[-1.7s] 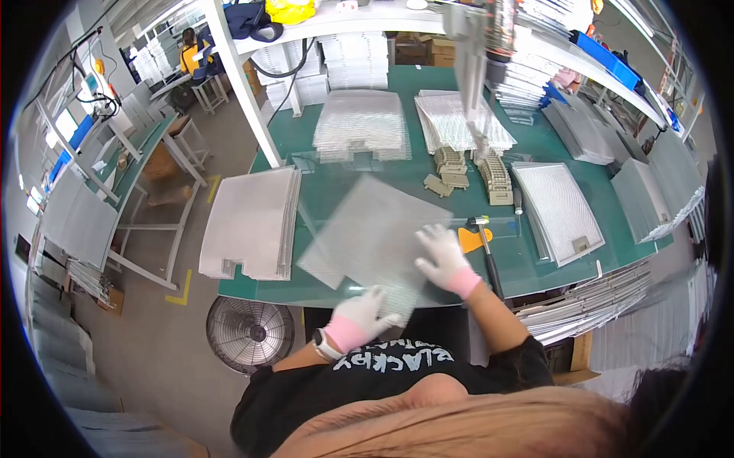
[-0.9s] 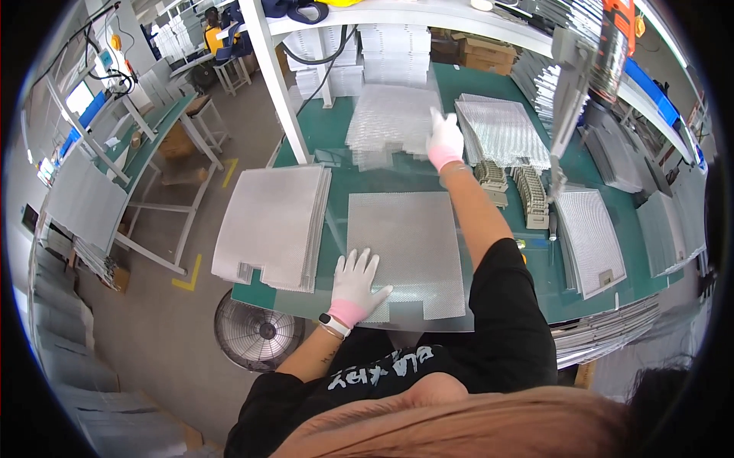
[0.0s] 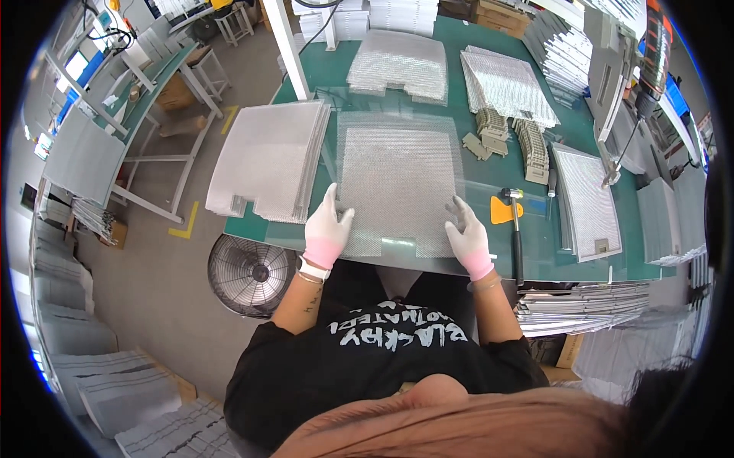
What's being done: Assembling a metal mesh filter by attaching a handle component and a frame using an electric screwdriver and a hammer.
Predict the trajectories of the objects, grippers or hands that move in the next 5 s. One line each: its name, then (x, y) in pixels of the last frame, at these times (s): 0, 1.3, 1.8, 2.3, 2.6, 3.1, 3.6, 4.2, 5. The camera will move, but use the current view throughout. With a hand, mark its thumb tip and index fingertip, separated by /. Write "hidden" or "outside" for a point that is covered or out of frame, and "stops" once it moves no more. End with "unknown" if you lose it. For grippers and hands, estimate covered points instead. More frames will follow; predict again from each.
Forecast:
shiny metal mesh panel: (509, 85) (506, 84) (527, 67) (392, 133) (410, 176) (407, 190) (410, 198) (405, 212) (405, 212)
olive plastic handle: hidden hidden hidden hidden hidden hidden (502, 148) (457, 230) (406, 288)
left hand: (351, 211)/(332, 186) (353, 217)/(340, 184) (358, 225)/(347, 196) (375, 208)/(365, 182) (374, 219)/(346, 179) (377, 228)/(359, 193) (375, 236)/(374, 199) (379, 276)/(389, 279) (382, 277)/(392, 277)
right hand: (450, 224)/(456, 197) (490, 113)/(516, 109) (550, 93)/(565, 96) (454, 244)/(488, 204) (465, 236)/(483, 202) (455, 239)/(466, 216) (495, 153)/(503, 138) (463, 231)/(464, 225) (413, 294)/(415, 291)

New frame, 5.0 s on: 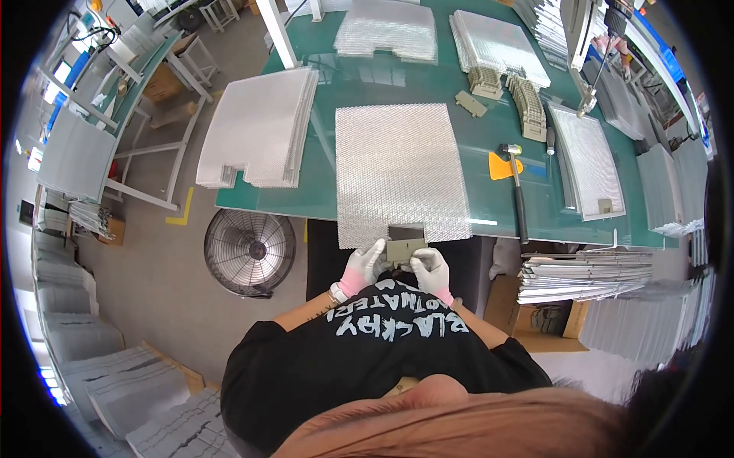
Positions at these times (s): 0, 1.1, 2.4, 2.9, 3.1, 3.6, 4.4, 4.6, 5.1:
shiny metal mesh panel: (400, 172) (395, 173) (407, 188) (406, 190) (406, 183) (408, 136) stops
olive plastic handle: (405, 251) (396, 250) (440, 261) (435, 260) (429, 249) (399, 180) stops
aluminium frame strip: hidden hidden hidden hidden hidden hidden hidden (588, 280) (523, 271)
left hand: (379, 241)/(390, 242) (384, 243)/(391, 251) (438, 242)/(447, 208) (435, 243)/(443, 209) (431, 227)/(438, 197) (422, 278)/(431, 269) (403, 271)/(410, 264) (415, 269)/(422, 264) (436, 260)/(433, 254)
right hand: (412, 259)/(414, 255) (421, 237)/(417, 245) (459, 251)/(445, 248) (445, 244)/(437, 244) (433, 229)/(421, 230) (516, 266)/(515, 266) (513, 275)/(515, 267) (524, 274)/(525, 268) (431, 269)/(422, 260)

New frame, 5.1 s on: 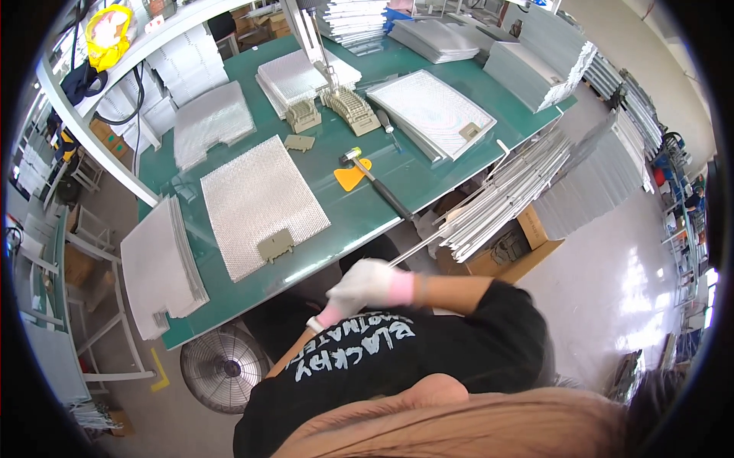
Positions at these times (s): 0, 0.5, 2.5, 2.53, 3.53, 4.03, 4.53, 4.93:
shiny metal mesh panel: (263, 206) (263, 206) (242, 209) (246, 211) (255, 179) (187, 174) (185, 94) (229, 182)
olive plastic handle: (275, 245) (275, 245) (263, 244) (267, 244) (295, 236) (247, 274) (233, 187) (258, 243)
aluminium frame strip: (430, 240) (341, 320) (393, 287) (397, 286) (396, 289) (322, 344) (273, 259) (272, 261)
left hand: (362, 283)/(357, 279) (163, 338)/(194, 331) (302, 208)/(310, 202) (306, 208)/(315, 202) (237, 267)/(226, 251) (174, 300)/(173, 287) (186, 222)/(178, 213) (181, 227)/(169, 204)
right hand: (353, 295)/(339, 293) (507, 190)/(493, 189) (328, 227)/(321, 206) (324, 218)/(319, 200) (347, 201)/(342, 197) (323, 196)/(326, 199) (299, 145)/(301, 142) (310, 146)/(303, 128)

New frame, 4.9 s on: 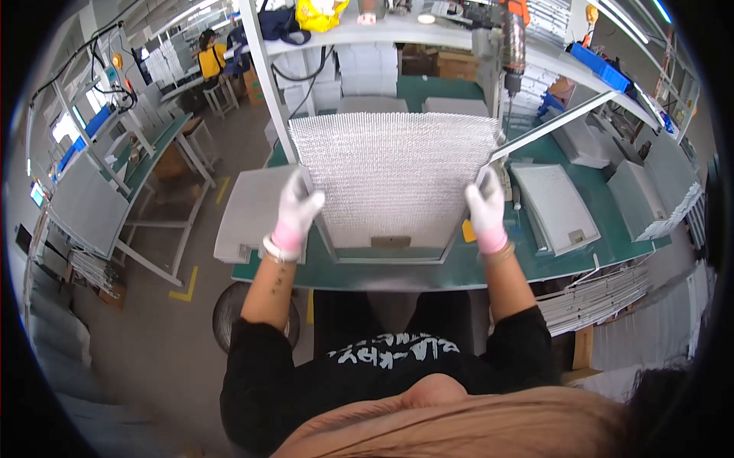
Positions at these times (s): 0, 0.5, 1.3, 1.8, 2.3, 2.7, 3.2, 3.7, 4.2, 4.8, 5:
shiny metal mesh panel: (392, 183) (394, 209) (390, 318) (392, 276) (397, 228) (392, 310) (396, 252) (383, 209) (393, 206) (388, 213) (384, 216)
olive plastic handle: (391, 242) (392, 254) (391, 263) (393, 244) (388, 253) (385, 259) (384, 254) (383, 247) (391, 244) (388, 248) (387, 248)
aluminium frame strip: (390, 261) (391, 260) (412, 254) (412, 240) (501, 203) (395, 253) (520, 219) (383, 250) (393, 249) (383, 176) (379, 182)
left hand: (328, 193)/(327, 170) (335, 210)/(335, 190) (365, 306)/(390, 282) (342, 257)/(380, 265) (326, 246)/(327, 240) (348, 294)/(361, 278) (347, 272)/(344, 264) (321, 205)/(320, 188) (317, 197)/(320, 184) (333, 192)/(332, 190) (335, 193)/(330, 185)
right hand: (465, 189)/(465, 173) (461, 201)/(459, 189) (481, 351)/(481, 326) (482, 268)/(481, 263) (478, 212)/(473, 216) (484, 329)/(477, 321) (477, 210)/(474, 211) (465, 173)/(463, 172) (468, 176)/(509, 139) (467, 179)/(433, 158) (442, 187)/(405, 170)

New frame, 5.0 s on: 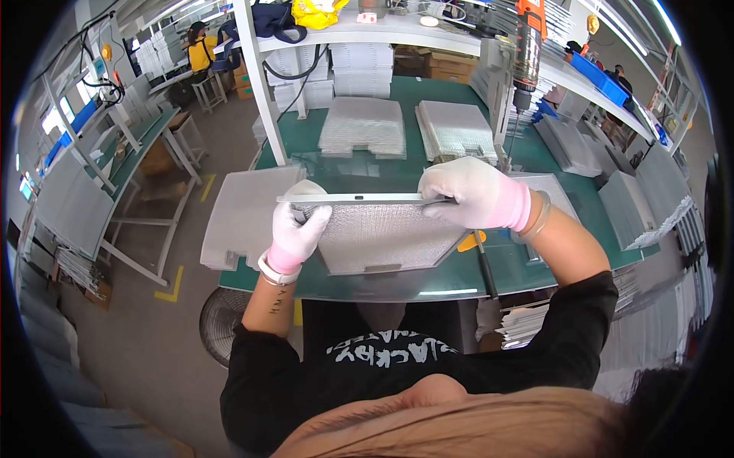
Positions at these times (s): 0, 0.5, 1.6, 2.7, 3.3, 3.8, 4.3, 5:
shiny metal mesh panel: (381, 235) (378, 226) (370, 209) stops
olive plastic handle: (383, 268) (375, 271) (366, 261) (327, 203) stops
aluminium frame strip: (376, 198) (360, 178) (377, 155) (380, 173) (378, 175) (376, 185) (374, 172) (375, 176)
black-handled hammer: (484, 263) (484, 263) (484, 263) (557, 214) (514, 235) (491, 245) stops
orange electric screwdriver with grey feeder: (525, 55) (525, 55) (525, 55) (525, 55) (525, 55) (525, 55) (559, 91) (557, 94)
left hand: (328, 208)/(322, 199) (328, 188)/(298, 168) (300, 166)/(292, 146) (469, 223)/(470, 178) (473, 225)/(472, 188) (469, 232)/(452, 235) (474, 217)/(462, 219) (473, 222)/(463, 221)
right hand: (442, 206)/(405, 188) (434, 196)/(396, 177) (492, 224)/(495, 206) (561, 255)/(570, 215) (536, 273)/(536, 236) (528, 136)/(548, 108) (593, 40)/(575, 20) (592, 40)/(574, 26)

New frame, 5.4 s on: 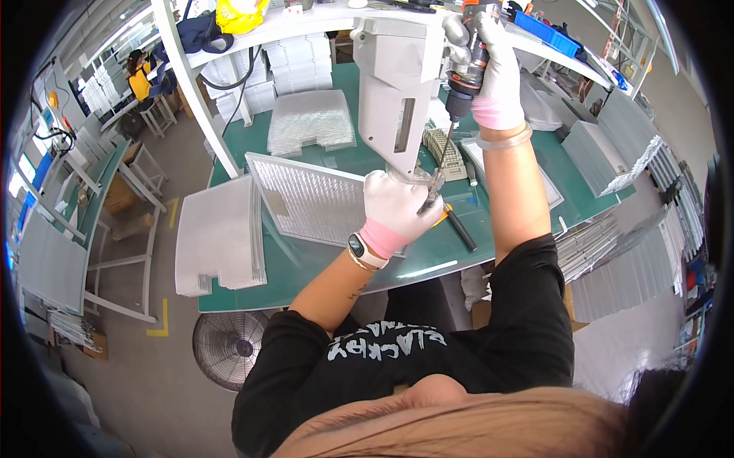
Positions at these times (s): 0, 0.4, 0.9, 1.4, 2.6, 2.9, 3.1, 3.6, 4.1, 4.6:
shiny metal mesh panel: (328, 204) (328, 196) (329, 193) (329, 193) (378, 296) (378, 296) (378, 296) (374, 290) (408, 312) (413, 315)
olive plastic handle: (275, 202) (279, 193) (285, 186) (289, 188) (366, 235) (384, 245) (384, 245) (372, 250) hidden hidden
aluminium frame strip: (323, 168) (323, 162) (320, 158) (325, 162) (431, 273) (431, 273) (431, 273) (426, 274) (414, 289) (421, 296)
orange electric screwdriver with grey feeder: (459, 69) (437, 73) (426, 64) (457, 84) (453, 138) (458, 135) (459, 121) (483, 118) (437, 150) (415, 177)
left hand: (435, 195)/(425, 195) (434, 193)/(430, 189) (438, 196)/(427, 183) (439, 204)/(437, 189) (367, 193)/(378, 168) (371, 187)/(381, 165) (369, 197)/(379, 173) (364, 249)/(356, 240) (388, 298)/(377, 290) (394, 303)/(391, 290)
right hand: (483, 16)/(463, 18) (445, 58)/(413, 51) (452, 65)/(392, 42) (447, 76)/(414, 62) (457, 126)/(446, 97) (459, 126)/(453, 100) (464, 113)/(457, 87) (494, 98)/(475, 87) (463, 123)/(428, 117) (416, 185)/(397, 148)

